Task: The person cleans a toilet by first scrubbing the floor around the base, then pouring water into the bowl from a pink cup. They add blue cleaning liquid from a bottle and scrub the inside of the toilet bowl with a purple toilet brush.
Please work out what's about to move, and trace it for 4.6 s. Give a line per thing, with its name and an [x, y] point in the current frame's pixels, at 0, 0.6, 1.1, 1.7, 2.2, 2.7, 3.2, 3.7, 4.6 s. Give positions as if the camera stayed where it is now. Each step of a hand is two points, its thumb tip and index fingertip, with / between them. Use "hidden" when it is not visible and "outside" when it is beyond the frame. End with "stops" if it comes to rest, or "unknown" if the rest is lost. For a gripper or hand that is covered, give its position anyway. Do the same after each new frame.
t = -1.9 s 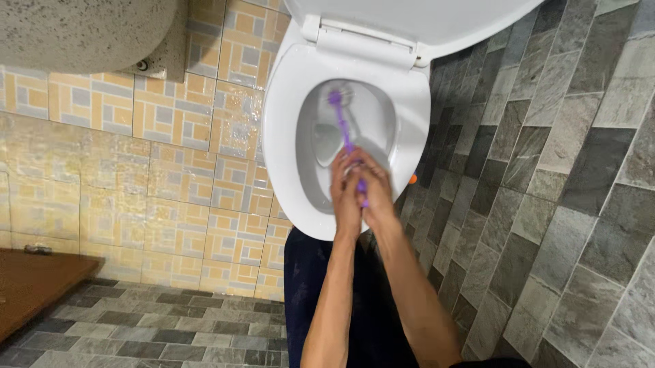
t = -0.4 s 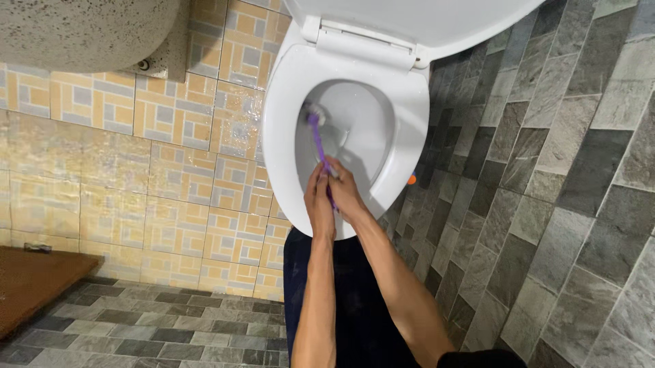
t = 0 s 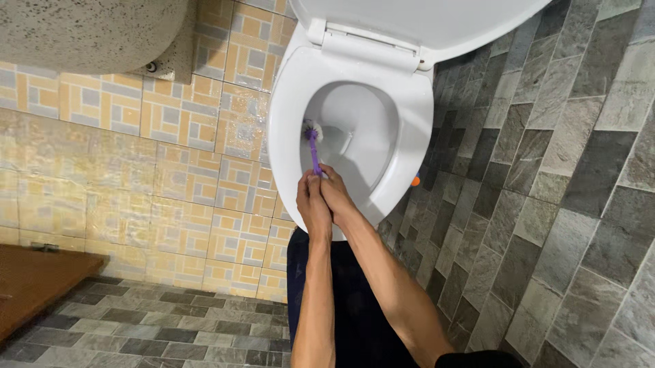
purple toilet brush: [315, 164] [322, 141] [320, 153] [325, 170] [332, 144] [303, 137] [306, 134] [323, 150] [316, 170]
left hand: [315, 176]/[314, 168] [328, 160]/[312, 148] [309, 177]/[306, 167] [320, 193]/[320, 177] [323, 184]/[315, 168] [308, 193]/[316, 172] [316, 183]/[330, 168] [318, 186]/[321, 170] [312, 196]/[322, 181]
right hand: [315, 175]/[313, 165] [320, 148]/[323, 153] [308, 166]/[310, 157] [327, 189]/[327, 162] [337, 143]/[332, 144] [296, 139]/[298, 144] [298, 139]/[299, 141] [317, 162]/[323, 141] [316, 185]/[315, 156]

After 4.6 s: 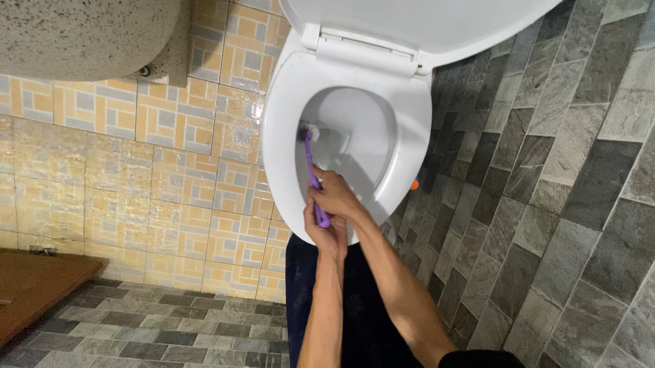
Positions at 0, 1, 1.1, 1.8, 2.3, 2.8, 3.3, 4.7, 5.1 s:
purple toilet brush: [312, 174] [324, 167] [326, 176] [324, 146] [349, 151] [348, 145] [329, 187] [341, 229] [323, 182]
left hand: [308, 200]/[319, 184] [326, 192]/[327, 179] [328, 195]/[331, 182] [327, 183]/[320, 173] [349, 186]/[342, 172] [347, 184]/[340, 171] [318, 209]/[320, 193] [328, 220]/[327, 206] [326, 206]/[324, 191]
right hand: [312, 190]/[311, 160] [327, 185]/[328, 161] [330, 191]/[319, 162] [324, 144]/[323, 146] [351, 146]/[349, 151] [351, 142]/[351, 142] [327, 198]/[326, 188] [348, 242]/[335, 222] [327, 202]/[323, 186]

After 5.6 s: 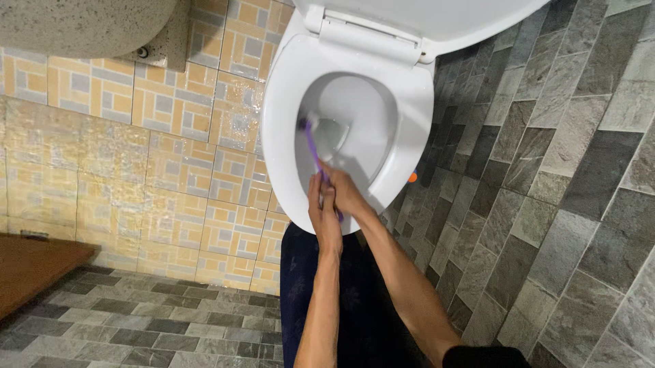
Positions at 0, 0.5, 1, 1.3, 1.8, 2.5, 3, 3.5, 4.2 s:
purple toilet brush: [320, 168] [329, 204] [319, 171] [327, 204] [320, 175] [321, 171] [323, 147] [322, 145] [320, 140]
left hand: [329, 190]/[320, 173] [330, 200]/[322, 190] [323, 187]/[311, 174] [332, 190]/[322, 177] [326, 182]/[319, 169] [333, 169]/[321, 159] [319, 147]/[317, 138] [319, 148]/[317, 139] [318, 144]/[318, 146]
right hand: [323, 180]/[318, 158] [333, 215]/[325, 201] [321, 186]/[316, 167] [323, 225]/[325, 211] [321, 180]/[315, 169] [327, 180]/[324, 168] [325, 141]/[314, 143] stops

